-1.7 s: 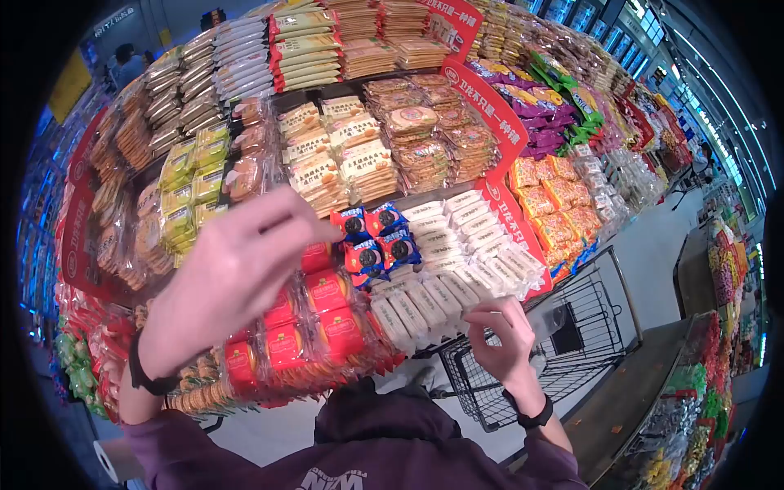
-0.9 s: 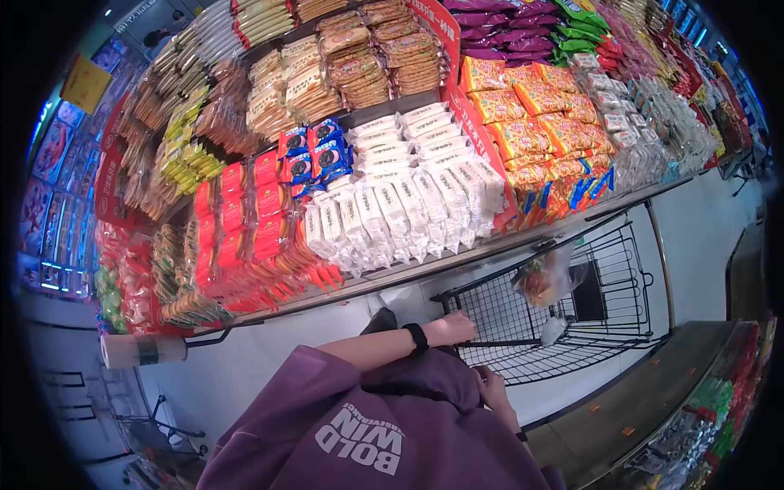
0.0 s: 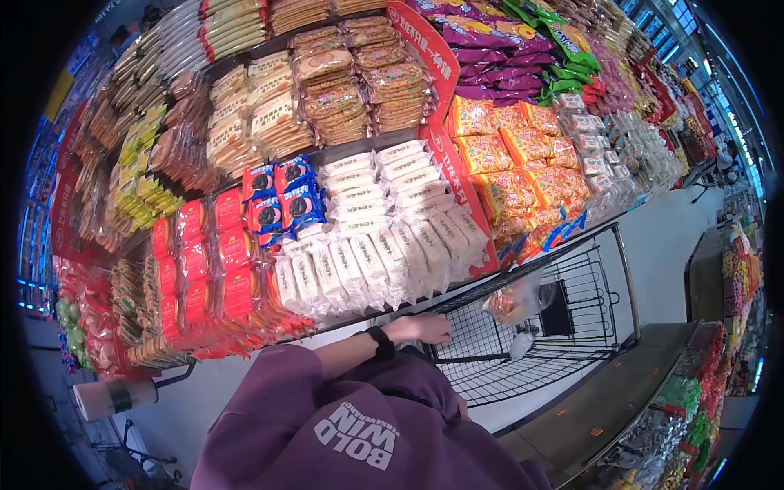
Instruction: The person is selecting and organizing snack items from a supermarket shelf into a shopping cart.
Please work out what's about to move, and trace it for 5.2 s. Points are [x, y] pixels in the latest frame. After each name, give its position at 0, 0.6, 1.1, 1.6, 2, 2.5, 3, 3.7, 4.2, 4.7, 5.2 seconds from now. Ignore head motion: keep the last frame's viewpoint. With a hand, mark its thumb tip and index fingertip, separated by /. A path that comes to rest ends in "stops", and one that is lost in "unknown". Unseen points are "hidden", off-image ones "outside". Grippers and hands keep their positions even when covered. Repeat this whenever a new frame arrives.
black wire shopping cart: [529, 325] [537, 309] [542, 314] [550, 314] [552, 314] [543, 305] [556, 304] stops
clear plastic bag of snacks: [514, 301] [514, 301] [514, 301] [514, 301] [514, 301] [514, 301] [514, 301] [533, 281] [521, 289] [529, 288] [536, 281]
yellow cracker pack with green end: hidden hidden hidden hidden hidden hidden hidden hidden [527, 279] [534, 285] [609, 288]
left hand: [449, 341]/[443, 338] [441, 344]/[435, 333] [436, 358]/[427, 350] [427, 376]/[420, 375] [430, 391]/[422, 390] [456, 383]/[448, 385] [556, 368]/[551, 367] [555, 305]/[551, 304] [556, 318]/[550, 315] [555, 322]/[549, 320] [602, 289]/[598, 290]
right hand: [443, 399]/[446, 393] [452, 381]/[454, 375] [469, 370]/[471, 365] [494, 382]/[494, 368] [545, 400]/[547, 384] [543, 434]/[541, 430] [634, 367]/[634, 363] [581, 283]/[578, 277] [532, 281]/[530, 275] [537, 288]/[537, 281] [616, 294]/[610, 285]

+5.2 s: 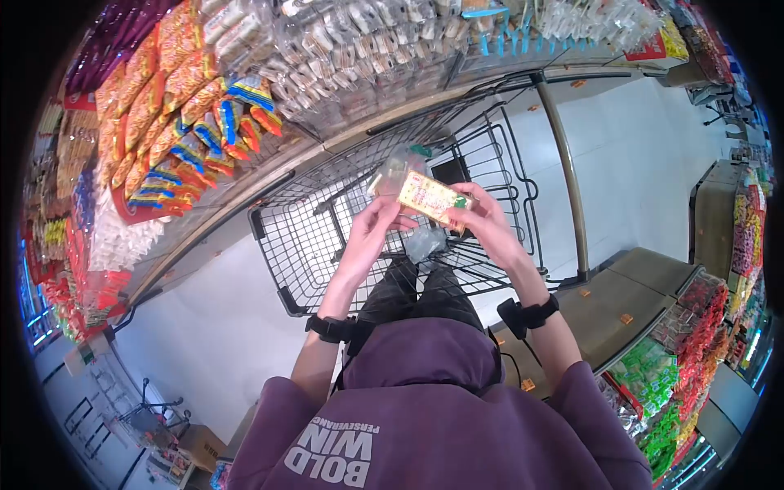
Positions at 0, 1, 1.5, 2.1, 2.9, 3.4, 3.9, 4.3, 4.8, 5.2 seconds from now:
yellow cracker pack with green end: [434, 200] [439, 335] [444, 398] [323, 401] [127, 355] [90, 308] [74, 258] [71, 236] [58, 247] [59, 252]
left hand: [394, 203]/[406, 201] [414, 337]/[412, 321] [428, 405]/[430, 379] [323, 417]/[315, 395] [129, 370]/[116, 341] [96, 323]/[86, 289] [78, 274]/[69, 243] [67, 235]/[66, 237] [59, 268]/[58, 226] [58, 278]/[57, 232]
right hand: [451, 211]/[448, 192] [458, 340]/[464, 343] [458, 407]/[484, 379] [330, 401]/[330, 386] [141, 372]/[126, 344] [100, 321]/[80, 297] [82, 267]/[67, 243] [74, 239]/[78, 229] [60, 254]/[55, 222] [69, 270]/[57, 229]

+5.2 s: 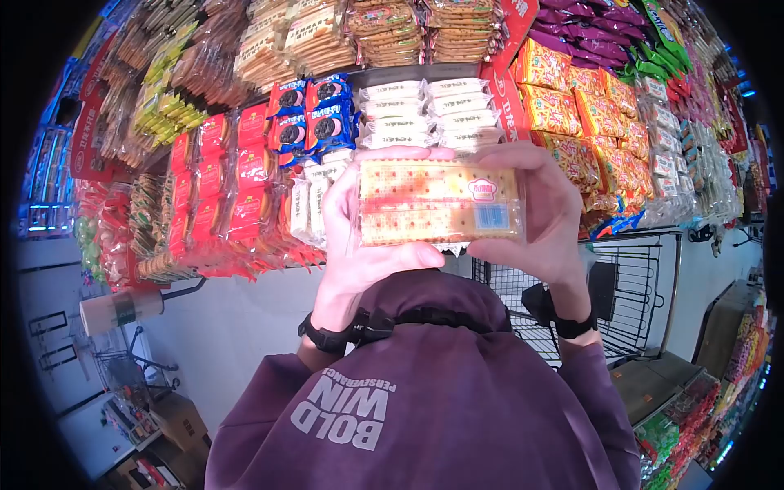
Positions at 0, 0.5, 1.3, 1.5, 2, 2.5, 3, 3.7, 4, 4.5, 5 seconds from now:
yellow cracker pack with green end: [440, 202] [427, 212] [406, 193] [402, 199] [417, 194] [412, 209] [402, 204] outside outside outside outside
left hand: [448, 265]/[414, 148] [427, 264]/[396, 163] [410, 218]/[388, 159] [425, 234]/[379, 152] [420, 241]/[386, 160] [422, 259]/[390, 178] [410, 242]/[389, 175] [305, 186]/[299, 148] [282, 173]/[282, 141] [286, 157]/[286, 126] [303, 172]/[300, 161]
right hand: [466, 262]/[481, 162] [452, 253]/[465, 175] [433, 180]/[429, 164] [441, 170]/[422, 164] [466, 177]/[448, 158] [444, 206]/[450, 154] [415, 243]/[412, 185] outside outside outside [311, 25]/[294, 12]

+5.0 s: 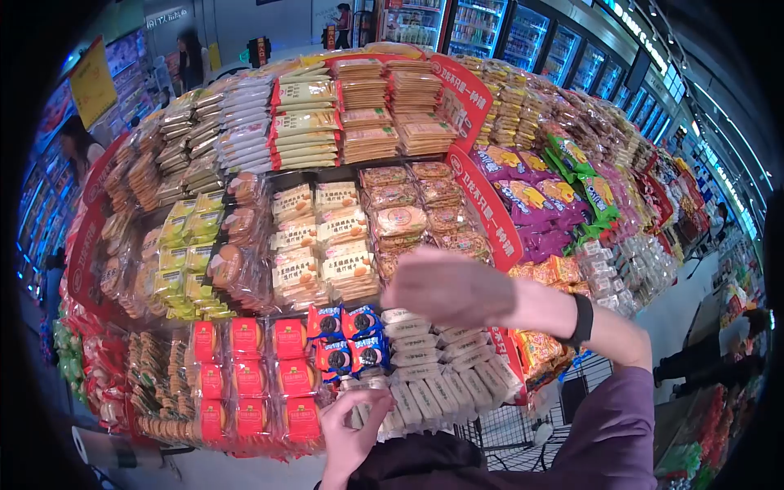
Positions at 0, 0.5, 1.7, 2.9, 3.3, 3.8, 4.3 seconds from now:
left hand: [384, 402]/[383, 395] [397, 436]/[405, 429] [489, 454]/[503, 438] [294, 285]/[304, 244] [412, 382]/[401, 354] [487, 414]/[476, 383] [475, 408]/[474, 387]
right hand: [413, 317]/[401, 304] [394, 465]/[391, 459] [493, 456]/[491, 454] [496, 445]/[493, 444] [499, 440]/[498, 436] [500, 405]/[503, 382] [499, 395]/[494, 385]

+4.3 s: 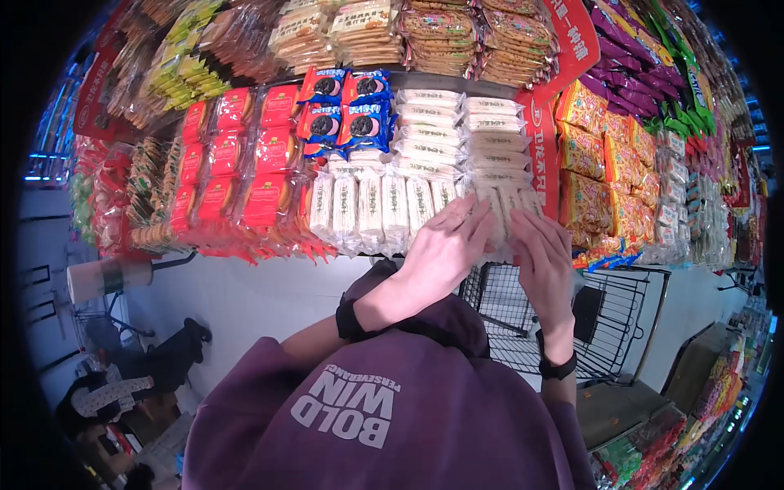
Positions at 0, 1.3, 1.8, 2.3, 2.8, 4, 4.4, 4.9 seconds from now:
clear plastic bag of snacks: [557, 286] [557, 286] [558, 284] [522, 298] [508, 292] [516, 300] stops
cream soda cracker packet with red ends: hidden hidden hidden hidden hidden [538, 316] [515, 311] [351, 284]
left hand: [481, 247]/[490, 215] [456, 308]/[464, 302] [471, 311]/[471, 301] [471, 308]/[472, 298] [468, 305]/[468, 294] [462, 304]/[463, 299] [483, 338]/[493, 320] [310, 260]/[333, 236]
right hand: [518, 243]/[515, 223] [524, 306]/[531, 298] [535, 294]/[534, 295] [503, 277]/[500, 278] [494, 284]/[488, 288] [548, 318]/[546, 312] [527, 316]/[532, 296] [369, 313]/[383, 283]

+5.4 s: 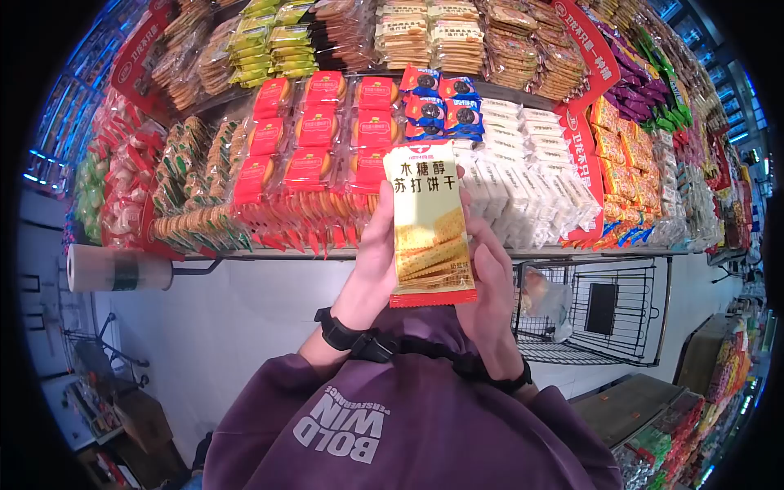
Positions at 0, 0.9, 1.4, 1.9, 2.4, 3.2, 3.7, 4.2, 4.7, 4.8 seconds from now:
cream soda cracker packet with red ends: [429, 224] [401, 178] [417, 194] [392, 188] [391, 198] [391, 202] [427, 218] [422, 195] stops
left hand: [364, 181]/[449, 166] [410, 181]/[386, 141] [382, 191]/[406, 157] [350, 179]/[389, 150] [363, 206]/[387, 151] [399, 224]/[392, 171] [428, 230]/[423, 160] [398, 200]/[386, 165] [382, 197]/[383, 167] [384, 205]/[383, 173]
right hand: [466, 245]/[455, 215] [405, 229]/[423, 183] [449, 211]/[421, 193] [424, 217]/[431, 191] [424, 230]/[439, 192] [422, 230]/[424, 199] [439, 211]/[450, 181] [473, 203]/[482, 163] [474, 209]/[482, 168] [471, 212]/[484, 167]

